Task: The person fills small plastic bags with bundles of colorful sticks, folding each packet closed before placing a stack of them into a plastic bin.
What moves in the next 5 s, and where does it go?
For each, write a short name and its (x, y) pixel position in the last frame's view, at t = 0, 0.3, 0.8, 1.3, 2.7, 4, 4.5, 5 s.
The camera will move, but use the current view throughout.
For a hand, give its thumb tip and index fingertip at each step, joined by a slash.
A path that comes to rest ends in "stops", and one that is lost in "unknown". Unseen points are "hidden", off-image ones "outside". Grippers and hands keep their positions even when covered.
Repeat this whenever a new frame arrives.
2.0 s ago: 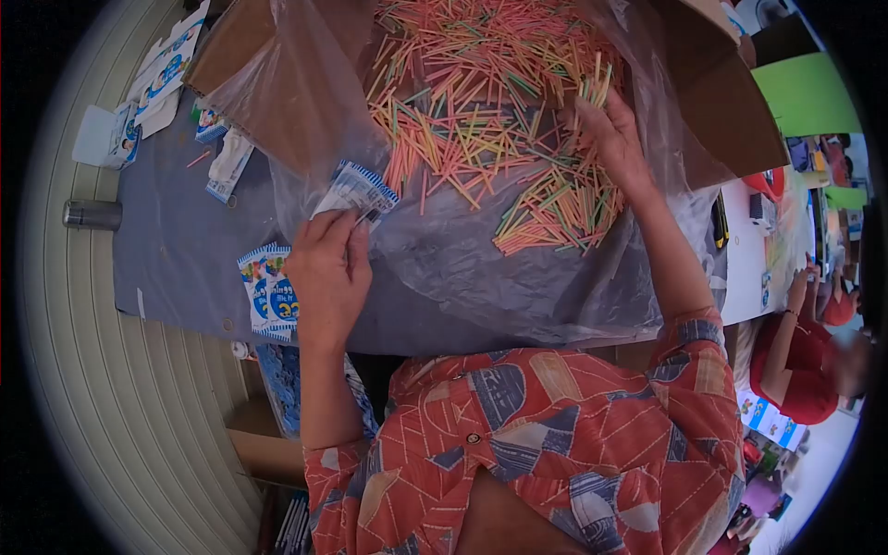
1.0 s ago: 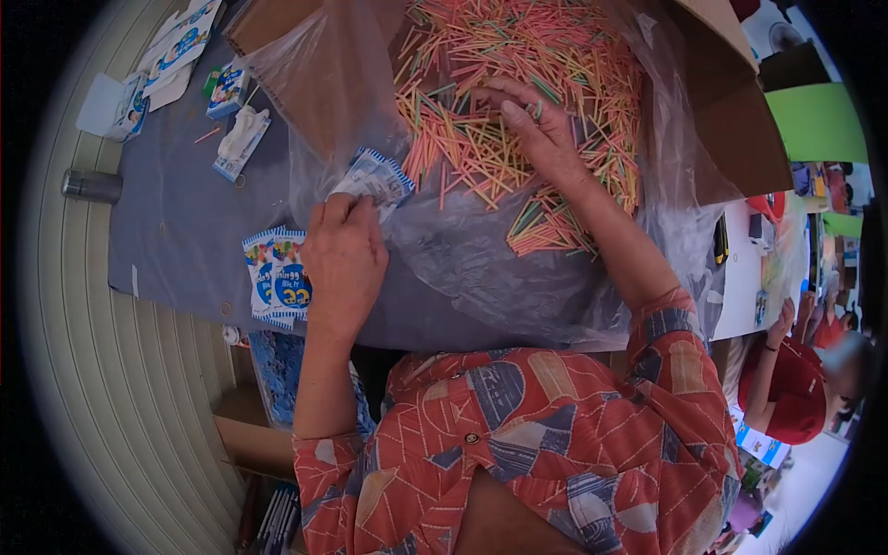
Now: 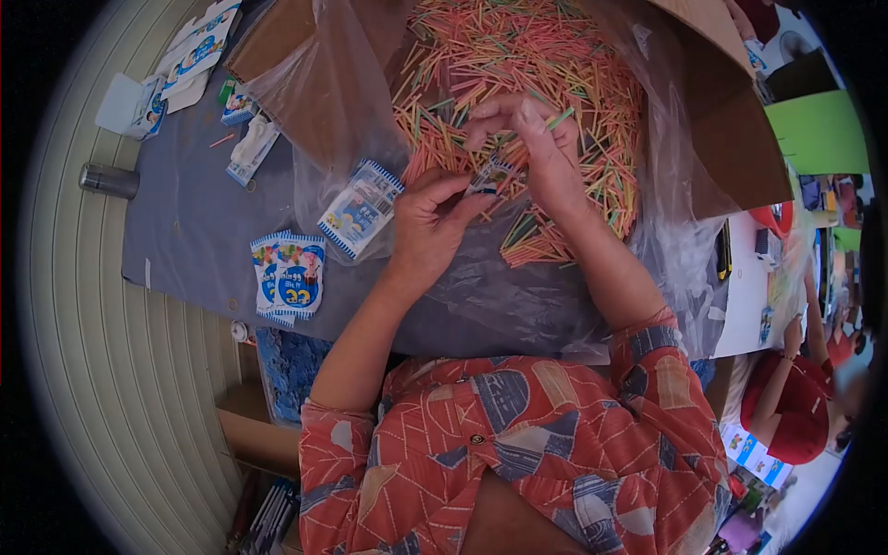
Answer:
blue and white candy packet: (486, 180) (502, 168) (485, 175) (455, 230) (386, 283) (448, 288) (436, 285) (429, 287)
bundle of colorful sticks: (538, 136) (533, 140) (499, 167) hidden hidden hidden hidden hidden
small bunch of colorful sticks: hidden hidden hidden hidden (526, 234) (546, 221) (444, 290) hidden
left hand: (484, 198)/(477, 181) (497, 188)/(491, 171) (470, 201)/(468, 179) (443, 248)/(439, 234) (408, 275)/(397, 259) (450, 282)/(450, 264) (430, 293)/(438, 267) (438, 296)/(434, 276)
right hand: (517, 106)/(474, 111) (530, 103)/(474, 102) (559, 132)/(565, 75) (465, 230)/(448, 208) (536, 224)/(519, 209) (563, 214)/(543, 199) (484, 293)/(457, 295) (462, 300)/(421, 271)

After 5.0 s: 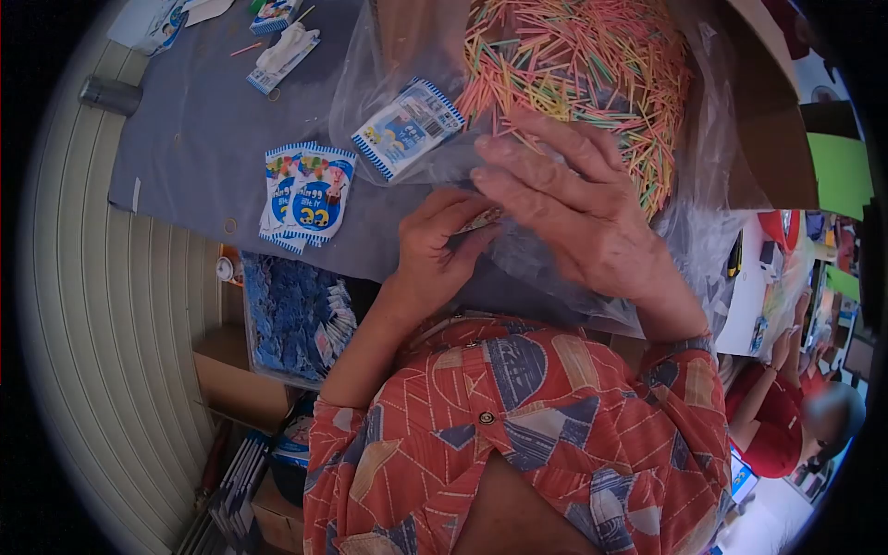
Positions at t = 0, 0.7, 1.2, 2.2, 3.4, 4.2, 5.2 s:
blue and white candy packet: (481, 219) (310, 191) (299, 198) (299, 198) (299, 198) (299, 198) hidden
blue and white candy packet: (408, 129) (408, 129) (408, 129) (406, 125) (511, 100) (540, 69) (304, 206)
bundle of colorful sticks: hidden hidden hidden (629, 3) (626, 16) (562, 40) hidden
left hand: (487, 232)/(492, 206) (307, 216)/(277, 155) (429, 159)/(427, 108) (418, 160)/(423, 132) (502, 124)/(496, 111) (559, 84)/(559, 60) (423, 161)/(422, 129)
right hand: (534, 231)/(501, 188) (564, 170)/(541, 146) (576, 29)/(574, 11) (616, 10)/(612, 10) (611, 2)/(556, 10) outside (613, 65)/(613, 49)

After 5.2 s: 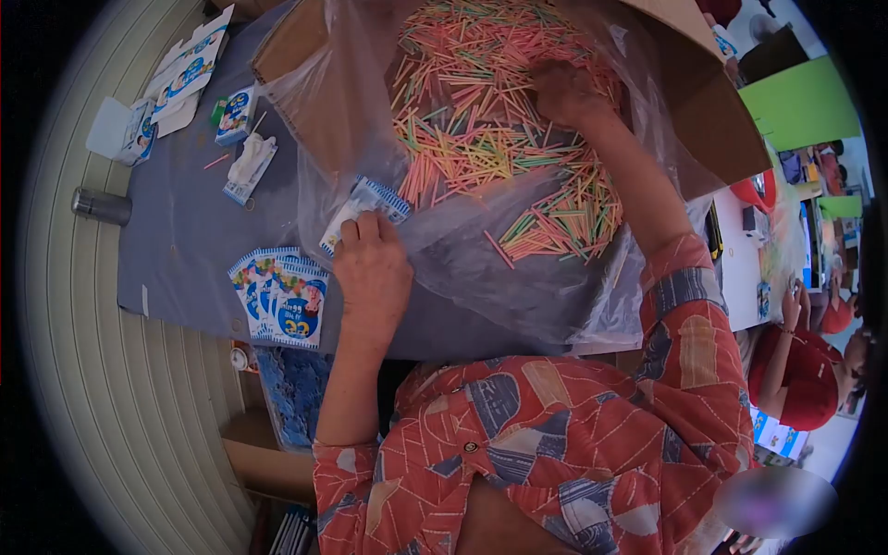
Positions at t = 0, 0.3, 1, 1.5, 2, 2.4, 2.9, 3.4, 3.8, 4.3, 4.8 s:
blue and white candy packet: (365, 212) (373, 201) (368, 191) (364, 199) (377, 212) (455, 180) (488, 139) (489, 125) (328, 263) (303, 290) (303, 290)
bundle of colorful sticks: hidden (545, 57) (534, 49) (524, 41) (520, 61) (562, 64) (548, 114) (509, 114) hidden hidden hidden
left hand: (383, 246)/(376, 218) (368, 237)/(366, 224) (373, 247)/(367, 219) (364, 243)/(361, 226) (360, 239)/(358, 221) (432, 203)/(428, 192) (482, 162)/(481, 146) (500, 148)/(500, 129) (319, 271)/(316, 262) (386, 237)/(382, 209) (382, 238)/(380, 218)
right hand: (542, 99)/(539, 81) (550, 65)/(546, 56) (470, 90)/(460, 69) (500, 50)/(492, 54) (491, 59)/(487, 56) (566, 31)/(506, 41) (514, 107)/(466, 109) (501, 68)/(442, 84) (523, 115)/(515, 90) (536, 57)/(535, 37) (524, 32)/(515, 32)

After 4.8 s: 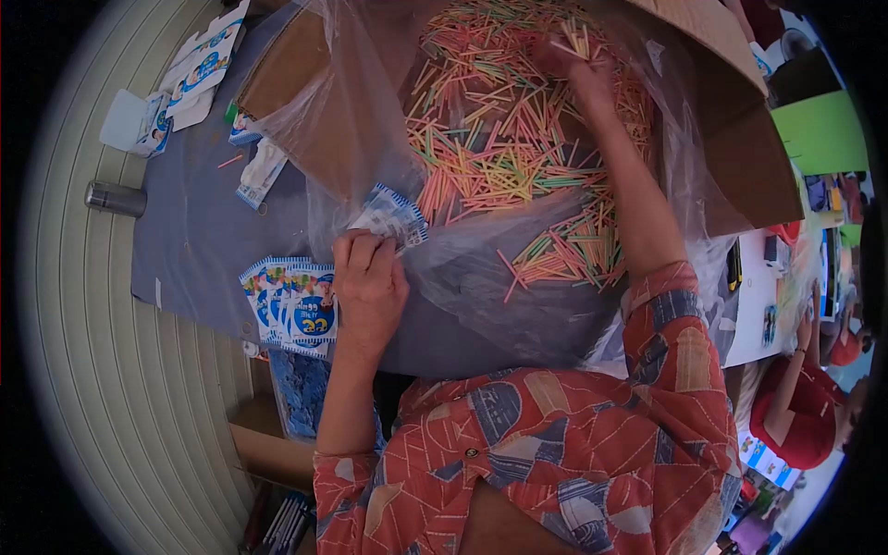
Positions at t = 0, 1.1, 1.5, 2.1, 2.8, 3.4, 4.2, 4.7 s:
blue and white candy packet: (386, 222) (495, 156) (515, 139) (513, 119) (515, 91) (393, 279) (314, 314) (314, 314)
bundle of colorful sticks: (577, 42) (592, 82) (592, 85) (581, 74) hidden hidden hidden hidden
left hand: (393, 257)/(392, 238) (470, 181)/(466, 169) (484, 166)/(475, 159) (502, 153)/(494, 134) (514, 122)/(506, 105) (363, 267)/(364, 258) (401, 255)/(393, 224) (389, 260)/(386, 237)
right hand: (553, 39)/(543, 39) (586, 44)/(517, 78) (572, 52)/(507, 79) (568, 44)/(501, 66) (528, 23)/(477, 54) (575, 44)/(563, 13) (544, 130)/(519, 109) (507, 59)/(511, 39)

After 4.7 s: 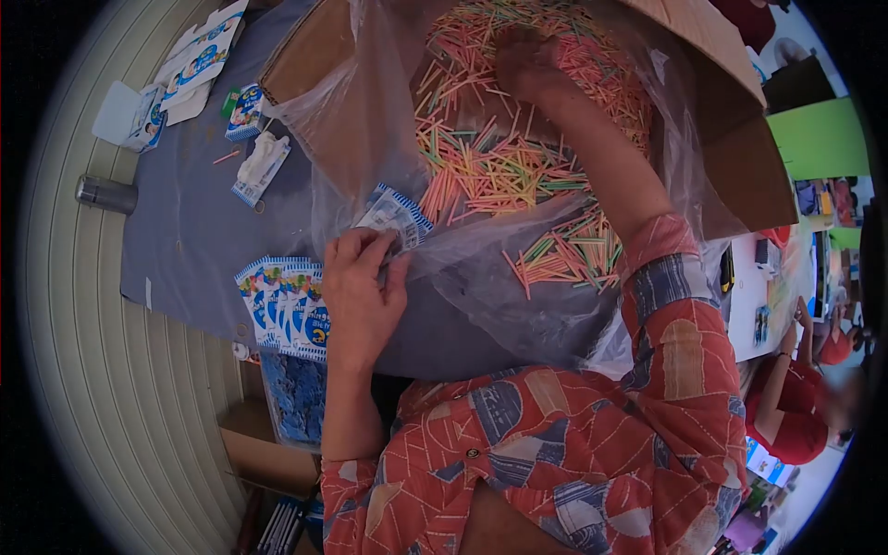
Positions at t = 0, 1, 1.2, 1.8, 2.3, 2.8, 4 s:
blue and white candy packet: (390, 222) (386, 233) (387, 228) (530, 147) (556, 135) (381, 311) (326, 329)
bundle of colorful sticks: hidden (586, 61) (587, 61) (611, 93) (565, 125) hidden hidden
left hand: (396, 260)/(393, 237) (377, 268)/(377, 249) (371, 262)/(373, 249) (502, 178)/(494, 165) (527, 157)/(520, 135) (379, 319)/(366, 294) (393, 266)/(390, 248)
right hand: (510, 62)/(515, 43) (553, 62)/(558, 54) (565, 49)/(557, 49) (609, 53)/(563, 76) (553, 86)/(510, 72) (475, 90)/(471, 97) (473, 45)/(464, 40)

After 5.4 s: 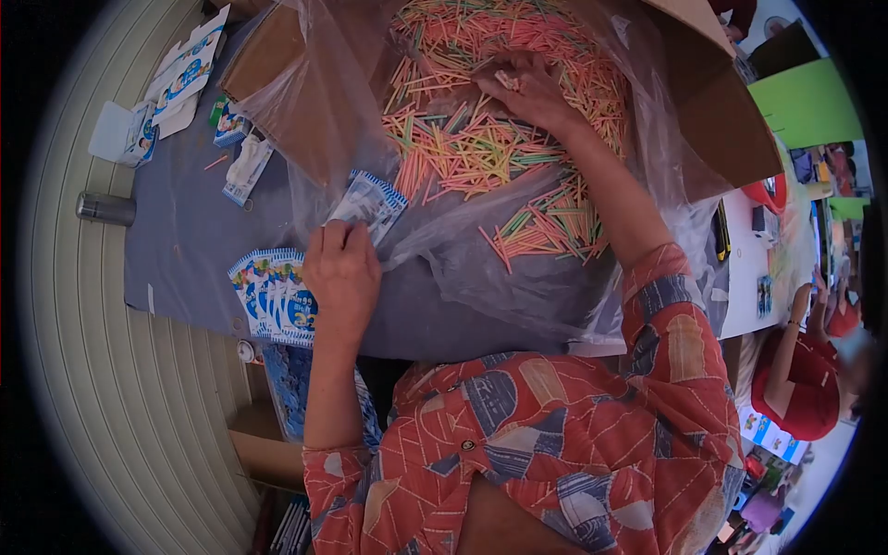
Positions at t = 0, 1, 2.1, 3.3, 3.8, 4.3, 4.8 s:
blue and white candy packet: (365, 210) (474, 148) (395, 227) (300, 305) stops
bundle of colorful sticks: (508, 80) (525, 113) hidden hidden hidden hidden hidden
bundle of colorful sticks: hidden hidden hidden hidden (550, 32) (532, 41) (502, 78)
left hand: (364, 241)/(361, 224) (472, 175)/(465, 160) (423, 229)/(391, 175) (378, 246)/(371, 214) (369, 237)/(365, 224) (366, 242)/(365, 232) (363, 232)/(359, 227)
right hand: (482, 90)/(485, 71) (472, 108)/(418, 108) (416, 212)/(381, 203) (531, 95)/(537, 81) (537, 39)/(533, 25) (507, 39)/(502, 44) (477, 83)/(475, 80)

